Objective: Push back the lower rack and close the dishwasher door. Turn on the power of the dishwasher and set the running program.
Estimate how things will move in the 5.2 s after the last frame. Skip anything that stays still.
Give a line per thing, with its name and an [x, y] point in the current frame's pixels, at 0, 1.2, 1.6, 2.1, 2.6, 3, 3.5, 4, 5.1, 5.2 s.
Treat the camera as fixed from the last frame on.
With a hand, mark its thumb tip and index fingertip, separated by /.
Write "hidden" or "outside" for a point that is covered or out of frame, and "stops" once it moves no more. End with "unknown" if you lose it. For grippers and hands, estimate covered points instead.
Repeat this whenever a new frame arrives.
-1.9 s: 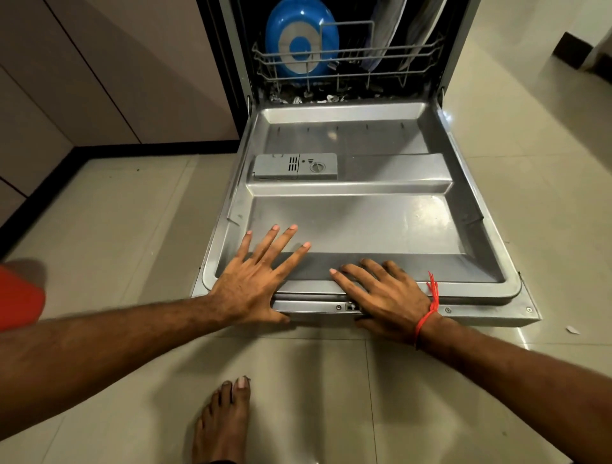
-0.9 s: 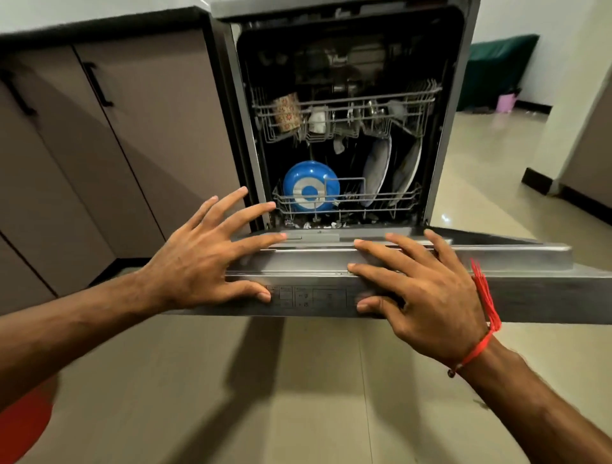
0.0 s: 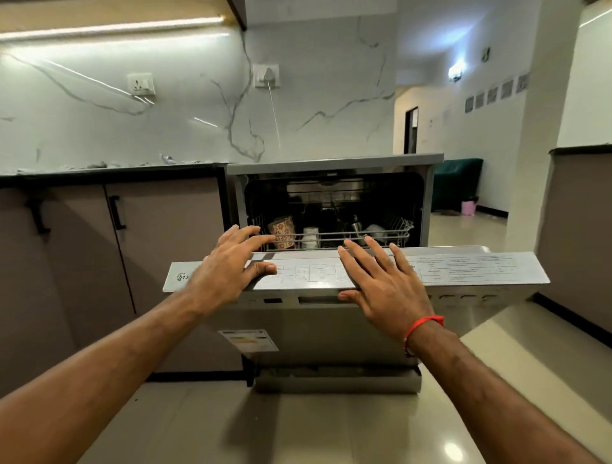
grey dishwasher door: [344, 320] [344, 291] [344, 281] [345, 283] [343, 283] [344, 289] [344, 304] [339, 300] [341, 331] [335, 325]
left hand: [275, 266]/[274, 237] [301, 182]/[282, 144] [302, 179]/[290, 159] [304, 179]/[289, 162] [305, 177]/[289, 161] [306, 176]/[291, 161] [278, 168]/[279, 155] [250, 117]/[258, 113] [306, 181]/[303, 163] [309, 166]/[303, 152]
right hand: [342, 291]/[349, 253] [329, 185]/[341, 150] [329, 179]/[336, 154] [328, 180]/[336, 159] [327, 179]/[338, 157] [326, 180]/[337, 159] [339, 176]/[337, 158] [322, 129]/[318, 123] [335, 186]/[338, 166] [334, 171]/[337, 157]

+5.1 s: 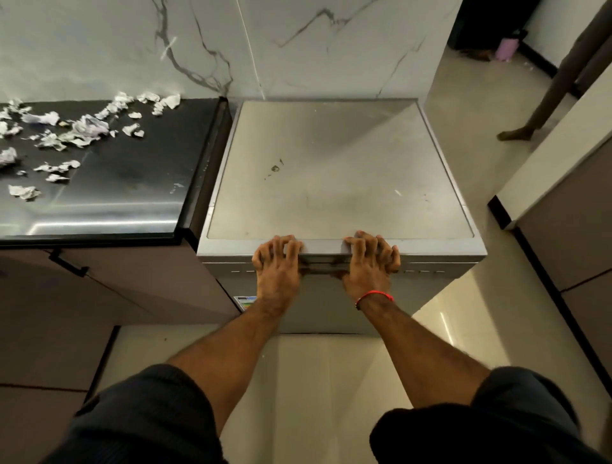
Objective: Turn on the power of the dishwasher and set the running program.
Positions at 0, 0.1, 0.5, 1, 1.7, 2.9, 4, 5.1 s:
left hand: [304, 272]/[300, 247] [309, 274]/[301, 239] [265, 203]/[251, 172] [190, 60]/[179, 30] outside outside [193, 115]/[177, 63] [223, 281]/[219, 240]
right hand: [340, 279]/[348, 244] [342, 274]/[347, 240] [297, 189]/[296, 174] [228, 40]/[225, 16] outside outside [237, 103]/[234, 75] [284, 283]/[287, 241]

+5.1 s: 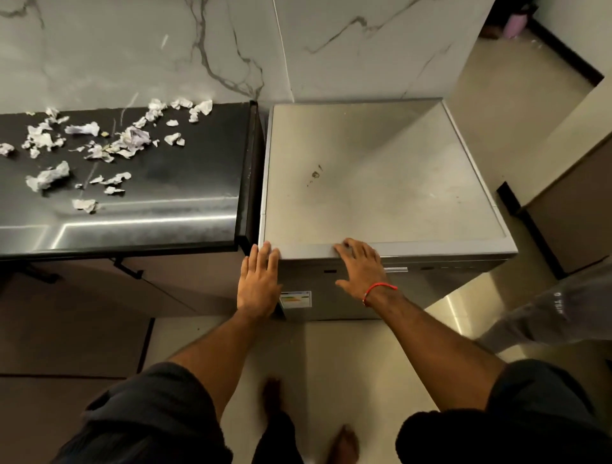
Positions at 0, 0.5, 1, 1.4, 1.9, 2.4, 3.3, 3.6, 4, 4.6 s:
left hand: [281, 283]/[276, 247] [281, 275]/[275, 249] [286, 274]/[274, 249] [296, 274]/[276, 251] stops
right hand: [338, 283]/[338, 245] [337, 286]/[334, 244] [344, 283]/[335, 243] [342, 281]/[335, 243] [345, 277]/[337, 243] [351, 281]/[347, 251] [353, 283]/[348, 252] [353, 290]/[346, 261] [316, 312]/[315, 278] [321, 311]/[323, 278]

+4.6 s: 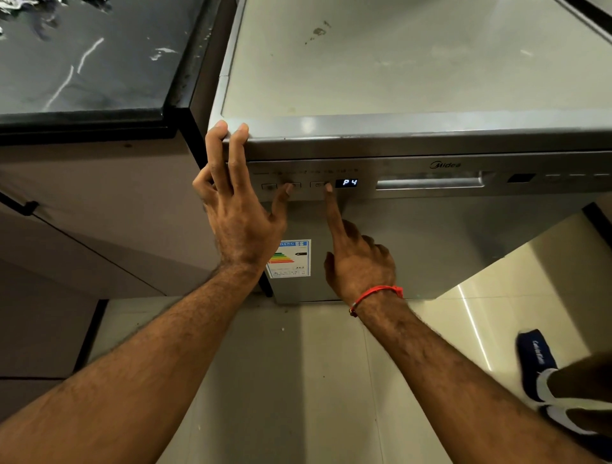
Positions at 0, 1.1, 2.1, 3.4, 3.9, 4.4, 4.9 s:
left hand: [290, 182]/[238, 134] [488, 215]/[517, 120] [456, 201]/[457, 119] [281, 204]/[275, 132] [259, 195]/[275, 123] [231, 158]/[268, 122] outside
right hand: [329, 261]/[335, 190] [522, 253]/[571, 195] [504, 235]/[489, 223] [385, 180]/[406, 128] [427, 173]/[407, 124] [414, 142]/[395, 128] [120, 54]/[111, 29]

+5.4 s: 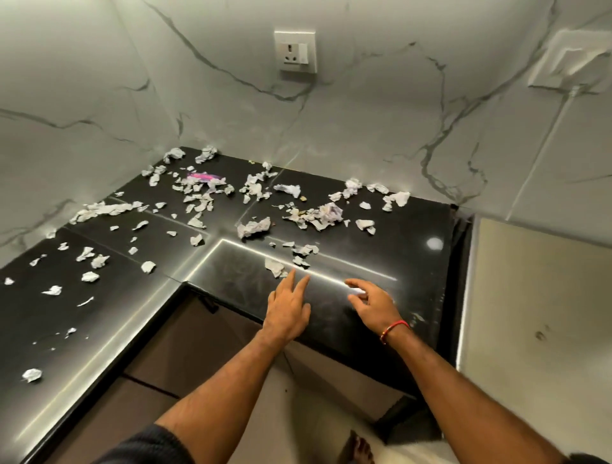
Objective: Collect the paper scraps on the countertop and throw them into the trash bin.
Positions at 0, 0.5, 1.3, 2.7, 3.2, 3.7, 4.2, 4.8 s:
pile of crumpled paper scraps: [292, 225] [292, 225] [268, 225] [246, 221] [243, 220] [227, 221] [208, 216] [206, 217]
left hand: [309, 305]/[306, 274] [285, 285]/[276, 263] [261, 262]/[268, 241] [224, 252]/[223, 230] [193, 253]/[174, 248] [219, 252]/[221, 232] [243, 250]/[244, 228] [268, 232]/[264, 214]
right hand: [350, 298]/[344, 284] [312, 273]/[320, 252] [299, 251]/[296, 233] [260, 224]/[260, 210] [228, 247]/[222, 232] [230, 238]/[239, 212] [285, 228]/[289, 213] [301, 229]/[315, 214]

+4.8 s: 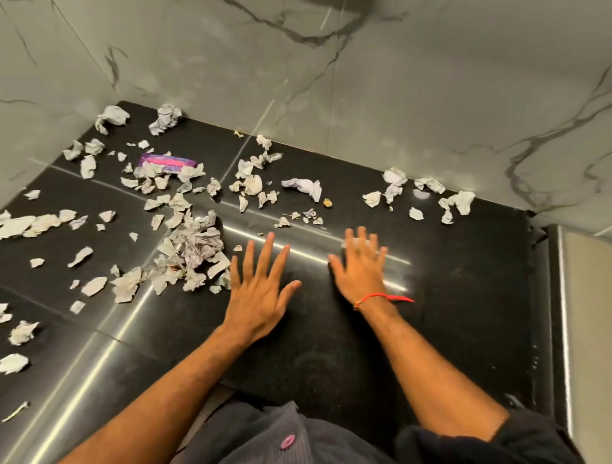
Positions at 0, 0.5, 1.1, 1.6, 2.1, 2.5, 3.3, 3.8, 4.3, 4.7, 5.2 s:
pile of crumpled paper scraps: [189, 251] [189, 251] [172, 240] [165, 244] [165, 244] [182, 246] [167, 267] [159, 265] [168, 258] [171, 254] [115, 300]
left hand: [296, 282]/[283, 246] [341, 223]/[334, 196] [257, 243]/[243, 215] [264, 246]/[258, 190] [261, 246]/[261, 192] [228, 254]/[202, 218] [136, 358]/[115, 329] [198, 328]/[200, 300] [204, 284]/[219, 261] [181, 288]/[183, 263] [77, 372]/[63, 342]
right hand: [333, 257]/[350, 232] [358, 249]/[360, 227] [413, 200]/[432, 188] [301, 218]/[304, 199] [327, 184]/[339, 168] [267, 205]/[275, 186] [199, 293]/[218, 247] [232, 267]/[232, 254] [332, 194]/[343, 175] [223, 204]/[240, 186] [144, 271]/[141, 249]

